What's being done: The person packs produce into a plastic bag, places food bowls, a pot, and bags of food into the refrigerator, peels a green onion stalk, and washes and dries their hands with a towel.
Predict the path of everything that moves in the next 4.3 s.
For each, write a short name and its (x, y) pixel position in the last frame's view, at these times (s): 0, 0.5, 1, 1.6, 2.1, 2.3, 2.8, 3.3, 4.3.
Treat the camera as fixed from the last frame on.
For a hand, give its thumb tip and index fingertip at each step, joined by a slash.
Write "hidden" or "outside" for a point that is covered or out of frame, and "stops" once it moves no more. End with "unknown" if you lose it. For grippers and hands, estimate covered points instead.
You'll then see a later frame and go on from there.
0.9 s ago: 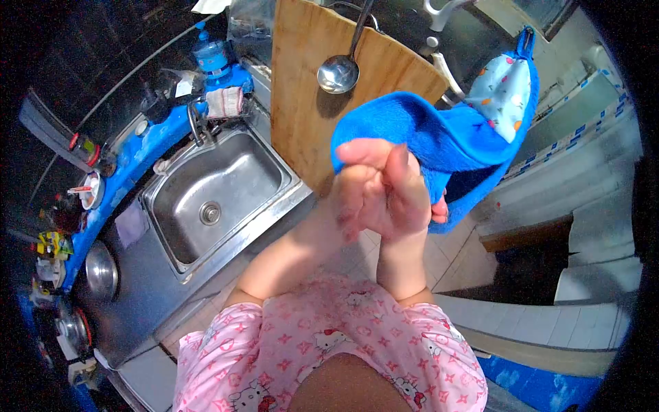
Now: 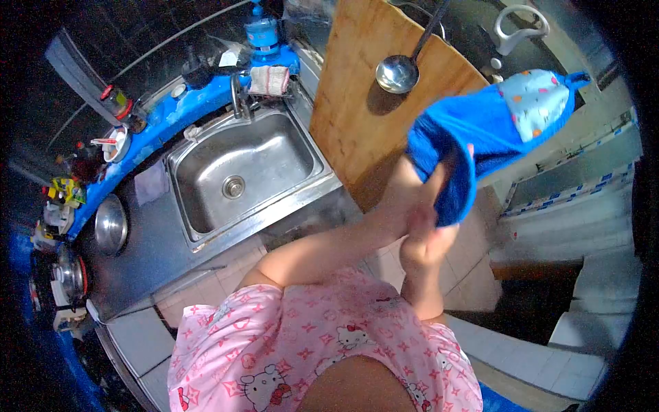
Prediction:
blue hand towel with fruit-print top: (484, 134) (490, 159) (472, 139) (513, 166) (514, 158) (517, 158) (520, 170) (509, 170) (500, 148)
left hand: (447, 173)/(452, 166) (454, 155)/(450, 145) (423, 92)/(472, 113) (454, 163)/(463, 176) (478, 229)/(496, 180) (487, 150)/(525, 132) (533, 232)/(551, 160) (501, 218)/(499, 163) (442, 126)/(447, 128)
right hand: (419, 206)/(451, 160) (421, 248)/(440, 170) (506, 246)/(469, 238) (466, 213)/(423, 216) (470, 189)/(444, 185) (452, 186)/(423, 173) (490, 194)/(470, 175) (497, 188)/(481, 165) (397, 208)/(452, 160)

